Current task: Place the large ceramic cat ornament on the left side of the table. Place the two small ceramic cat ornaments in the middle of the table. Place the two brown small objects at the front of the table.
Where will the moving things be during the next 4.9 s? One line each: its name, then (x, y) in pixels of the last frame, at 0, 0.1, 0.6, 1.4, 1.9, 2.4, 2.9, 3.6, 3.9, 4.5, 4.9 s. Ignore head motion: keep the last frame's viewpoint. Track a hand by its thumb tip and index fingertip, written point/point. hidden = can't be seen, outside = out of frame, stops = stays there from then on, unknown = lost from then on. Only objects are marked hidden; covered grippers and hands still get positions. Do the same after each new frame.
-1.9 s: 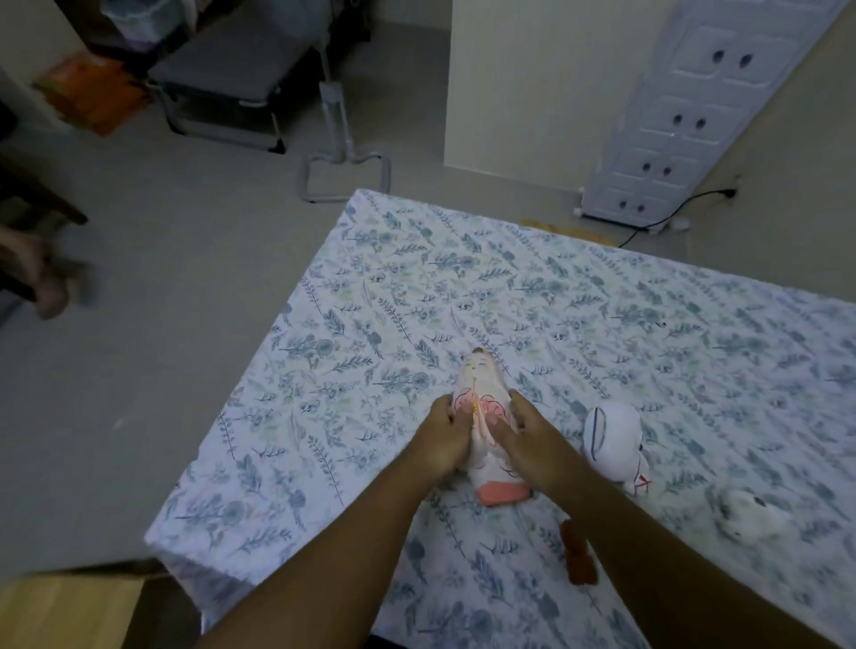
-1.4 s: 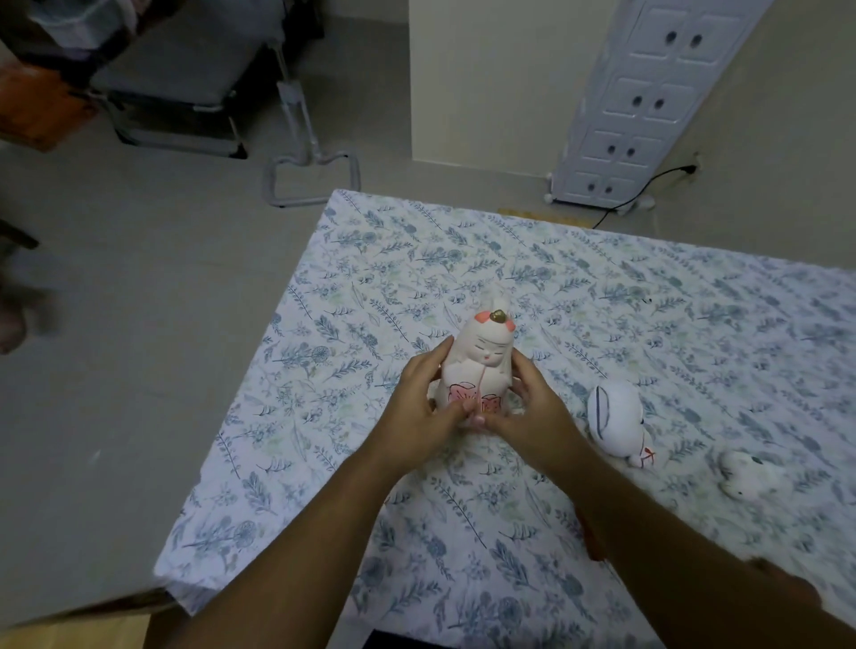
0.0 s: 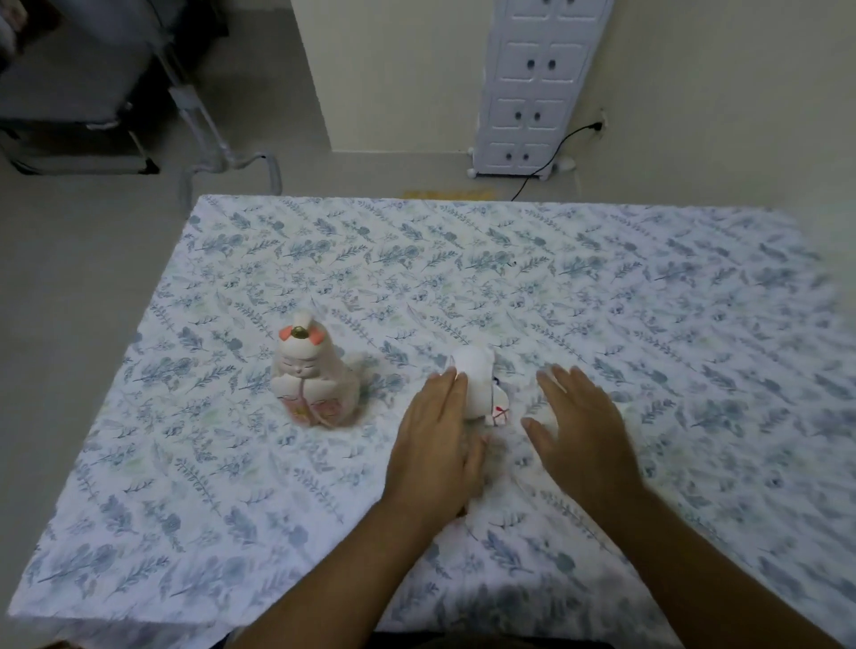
white ceramic ornament with blue cord: (479, 383) (479, 383) (481, 380) (452, 382) (459, 368) stops
tiny white ceramic ornament: (595, 413) (595, 413) (595, 413) (549, 397) (524, 387) (527, 384) stops
small brown figurine: (450, 497) (450, 497) (450, 497) (450, 497) (450, 497) (450, 497) (449, 483) (465, 467) (469, 477) stops
small brown figurine: (611, 508) (611, 508) (611, 508) hidden hidden hidden (611, 507) (528, 477) stops
left hand: (482, 431)/(459, 373) (510, 421)/(489, 363) (481, 428)/(490, 370) (465, 411)/(443, 363) (469, 391)/(442, 346) (484, 403)/(441, 349) (473, 484)/(450, 457) (490, 486)/(476, 451) (489, 496)/(479, 472) (489, 497)/(479, 465) (453, 482)/(421, 438)
right hand: (527, 418)/(543, 372) (558, 420)/(579, 379) (564, 424)/(575, 382) (524, 422)/(521, 371) (521, 407)/(525, 356) (513, 410)/(532, 350) (592, 517)/(605, 481) (528, 489)/(515, 460) (522, 488)/(506, 468) (518, 500)/(514, 478) (481, 500)/(501, 444)

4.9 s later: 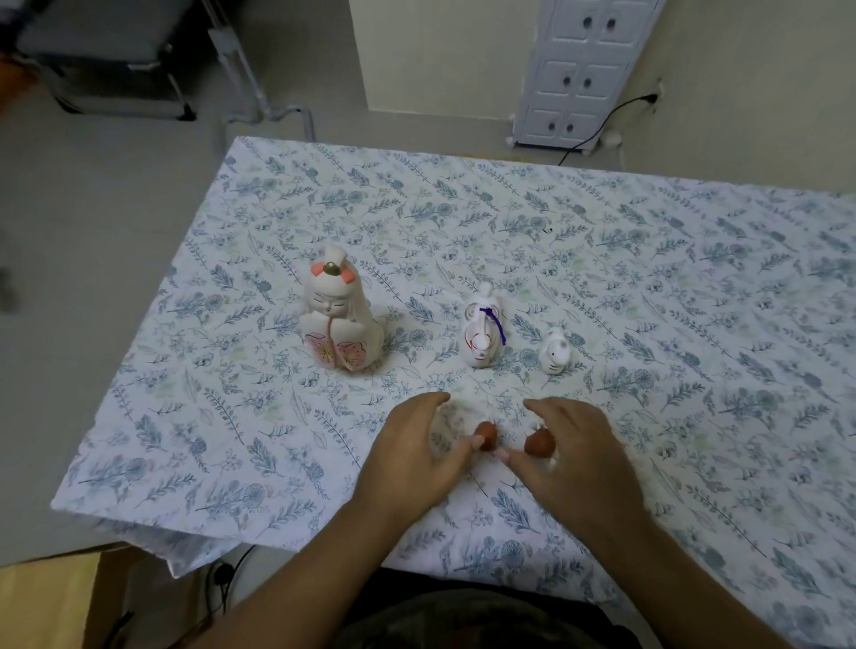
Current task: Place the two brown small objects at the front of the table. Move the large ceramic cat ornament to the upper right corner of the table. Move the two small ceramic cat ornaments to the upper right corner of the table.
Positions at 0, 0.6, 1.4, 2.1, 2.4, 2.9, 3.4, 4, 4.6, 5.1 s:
large cream ceramic figurine with pink flowers: (340, 314) (339, 305) (673, 275) outside outside outside outside stops
white ceramic ornament with blue cord: (483, 329) (483, 329) (483, 329) (483, 329) (483, 329) (483, 329) (483, 329) (491, 321) (717, 361) outside
tiny white ceramic ornament: (555, 352) (555, 352) (555, 352) (555, 352) (555, 352) (555, 352) (555, 352) (552, 350) (790, 416) outside
left hand: (471, 433)/(442, 389) (336, 329)/(312, 288) (716, 305)/(702, 237) outside outside outside (705, 302)/(691, 267) (506, 336)/(480, 279) (733, 381)/(741, 343) outside
right hand: (497, 454)/(522, 403) (323, 345)/(338, 288) (683, 324)/(728, 255) outside outside outside (734, 340)/(762, 313) (540, 367)/(548, 323) (769, 427)/(807, 399) outside

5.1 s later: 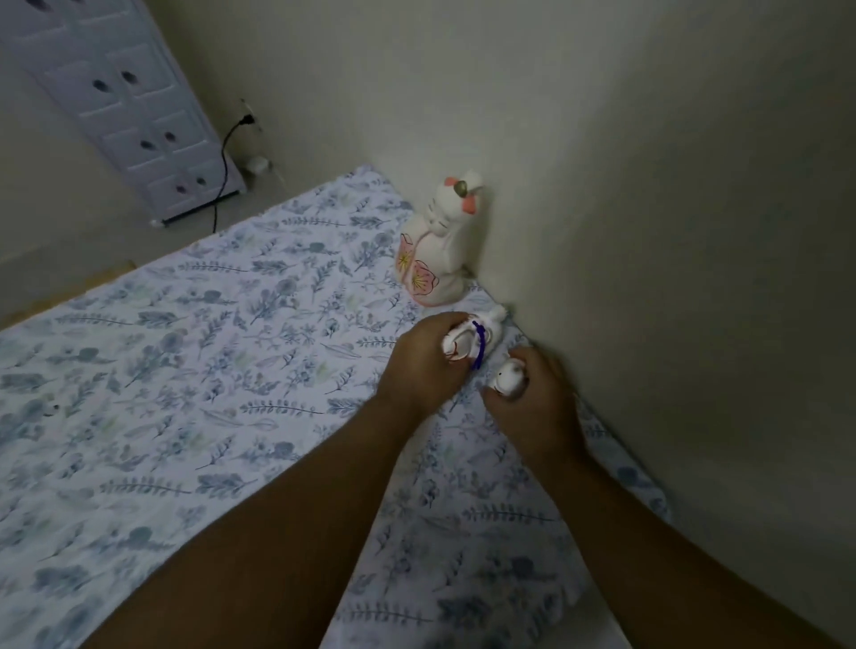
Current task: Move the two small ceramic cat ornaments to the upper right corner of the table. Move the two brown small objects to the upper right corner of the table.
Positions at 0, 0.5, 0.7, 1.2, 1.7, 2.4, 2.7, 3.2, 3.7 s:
tiny white ceramic ornament: (508, 377) (505, 386) (501, 401) stops
small brown figurine: hidden hidden hidden hidden hidden outside (285, 612) (546, 448) (547, 446)
small brown figurine: hidden hidden hidden hidden hidden outside (369, 587) (586, 472) (586, 477)
left hand: (474, 349)/(471, 324) (474, 370)/(463, 342) (470, 371)/(461, 346) (397, 429)/(365, 378) outside outside (305, 630)/(301, 612) (550, 462)/(555, 423) (554, 464)/(554, 450)
right hand: (482, 390)/(506, 361) (477, 402)/(503, 375) (475, 416)/(502, 386) (437, 451)/(476, 394) outside outside (364, 598)/(368, 571) (575, 473)/(579, 457) (571, 480)/(578, 471)

